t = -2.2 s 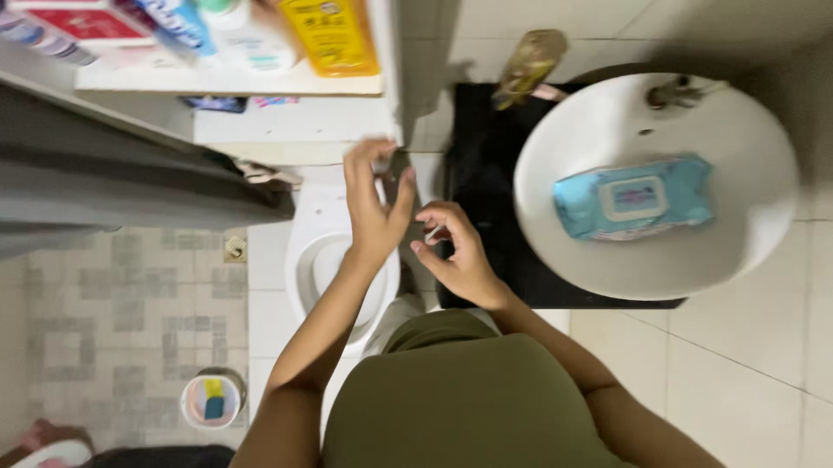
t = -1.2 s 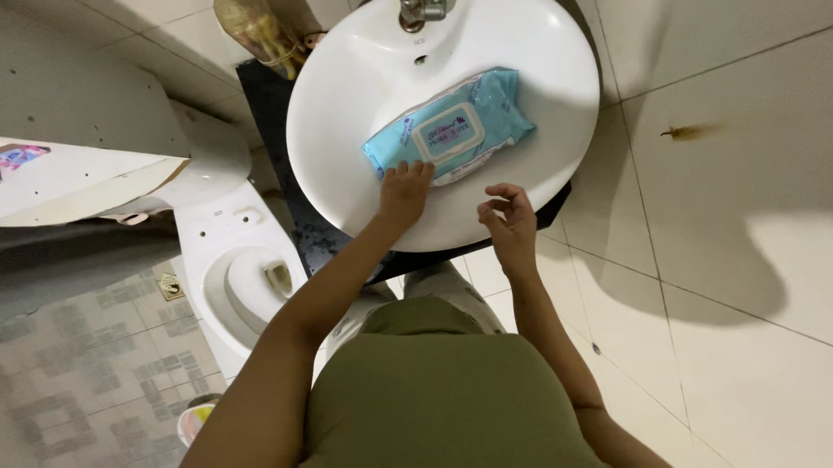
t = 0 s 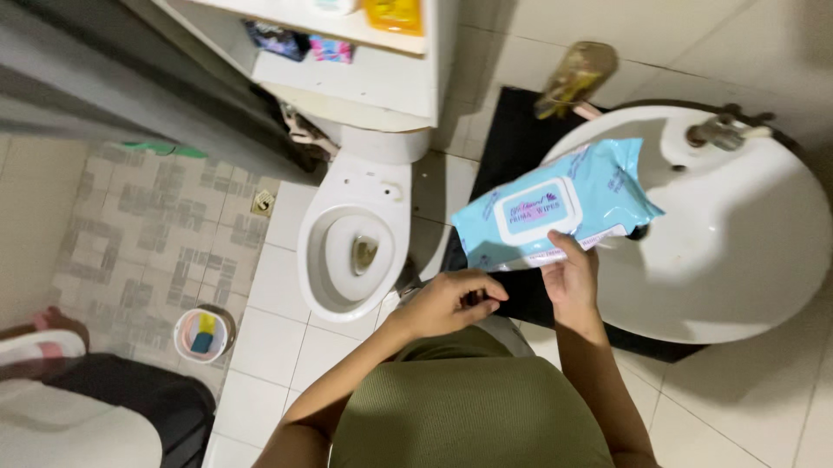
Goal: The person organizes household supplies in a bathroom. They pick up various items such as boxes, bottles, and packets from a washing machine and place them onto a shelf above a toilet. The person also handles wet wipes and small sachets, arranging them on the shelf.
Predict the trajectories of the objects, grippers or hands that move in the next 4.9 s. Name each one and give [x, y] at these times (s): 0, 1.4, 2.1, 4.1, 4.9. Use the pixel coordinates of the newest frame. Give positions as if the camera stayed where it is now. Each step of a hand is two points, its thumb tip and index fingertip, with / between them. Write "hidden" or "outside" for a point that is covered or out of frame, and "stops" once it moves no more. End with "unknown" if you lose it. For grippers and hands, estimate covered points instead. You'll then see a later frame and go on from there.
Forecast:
light blue wet wipes pack: [553, 208] [341, 178] [558, 240] [578, 218] [578, 218]
left hand: [493, 310]/[503, 297] [314, 214]/[324, 198] [524, 251]/[529, 253] unknown
right hand: [554, 237]/[562, 211] [412, 207]/[394, 197] [584, 282]/[573, 272] outside [434, 183]/[426, 148]

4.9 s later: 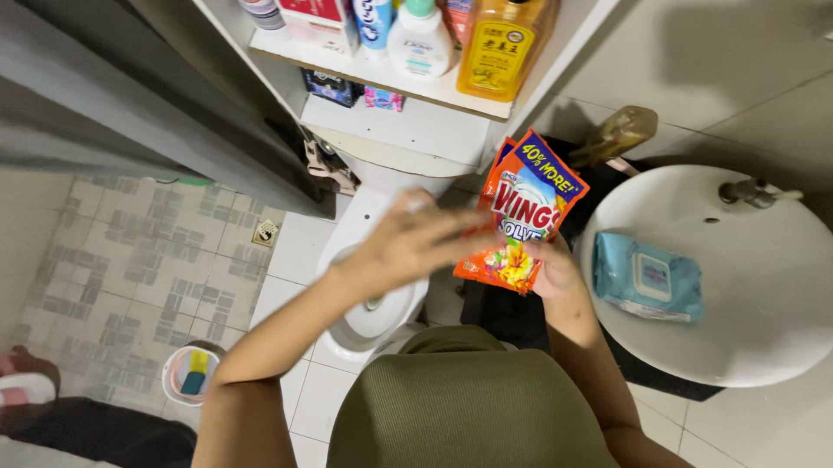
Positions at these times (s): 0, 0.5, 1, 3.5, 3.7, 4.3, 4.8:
bunch of orange Wings detergent sachets: [523, 212] [495, 235] [484, 213] [454, 229] [460, 236] [459, 261] [508, 284]
orange Wings detergent sachet: hidden hidden hidden [252, 43] [385, 155] [443, 266] [497, 290]
right hand: [528, 246]/[512, 210] [505, 274]/[496, 229] [483, 245]/[475, 215] [470, 220]/[453, 212] [459, 216]/[433, 215] [458, 281]/[449, 250] [499, 305]/[507, 280]

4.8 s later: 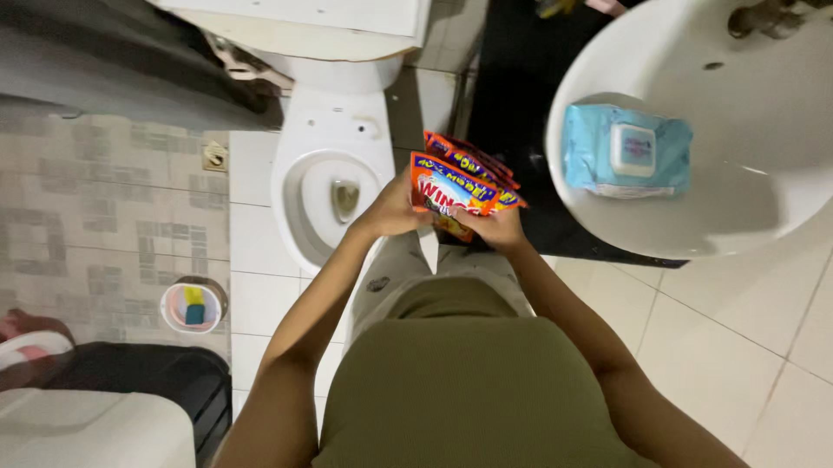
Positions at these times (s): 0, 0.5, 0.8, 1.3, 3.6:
bunch of orange Wings detergent sachets: [462, 186] [497, 202] [498, 202] [472, 161] hidden
orange Wings detergent sachet: [450, 195] [456, 184] [458, 177] [463, 168] hidden
left hand: [431, 217]/[435, 168] [479, 209]/[476, 172] [480, 215]/[474, 174] [436, 185]/[409, 178] [362, 20]/outside
right hand: [454, 212]/[461, 182] [491, 227]/[513, 177] [494, 222]/[508, 185] [467, 190]/[475, 164] unknown

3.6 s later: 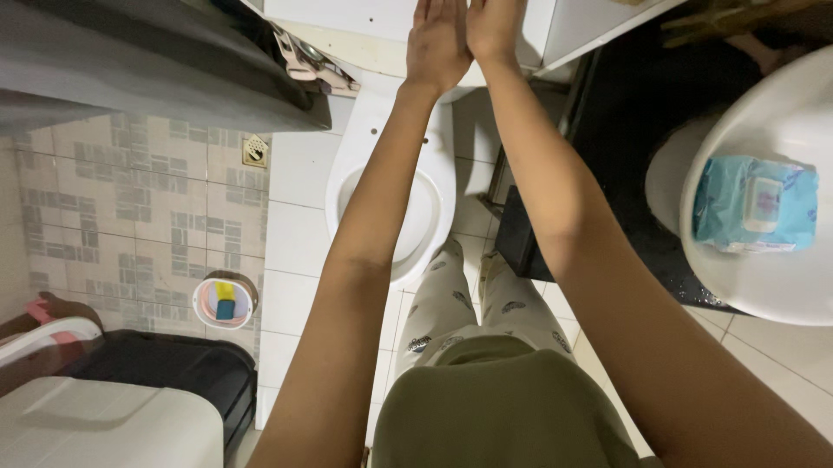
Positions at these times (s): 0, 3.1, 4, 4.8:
pink and purple Calla packets: hidden [492, 355] [481, 192] [572, 68]
left hand: [473, 42]/outside [432, 363]/[413, 191] [468, 247]/[423, 163] [482, 143]/[473, 113]

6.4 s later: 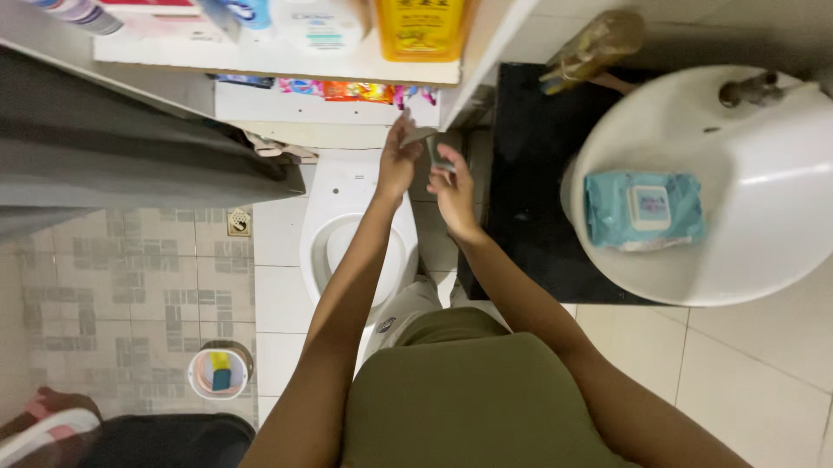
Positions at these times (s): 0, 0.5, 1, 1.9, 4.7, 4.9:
left hand: [415, 148]/[404, 116] [439, 138]/[417, 108] [575, 214]/[579, 193] [628, 219]/[616, 177] [163, 83]/[79, 80] [301, 263]/[233, 228]
right hand: [434, 175]/[439, 148] [497, 225]/[500, 204] [589, 233]/[591, 224] [691, 200]/[706, 198] [696, 4]/outside [535, 228]/[548, 194]

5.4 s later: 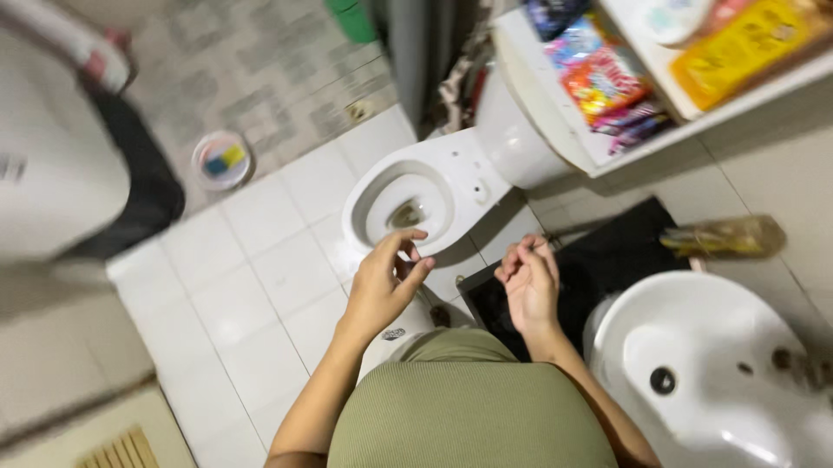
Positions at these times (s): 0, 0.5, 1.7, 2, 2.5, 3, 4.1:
left hand: [431, 262]/[421, 236] [342, 334]/[326, 311] [9, 278]/outside outside outside outside outside
right hand: [523, 249]/[524, 247] [394, 293]/[394, 288] [46, 230]/[47, 227] outside outside outside outside

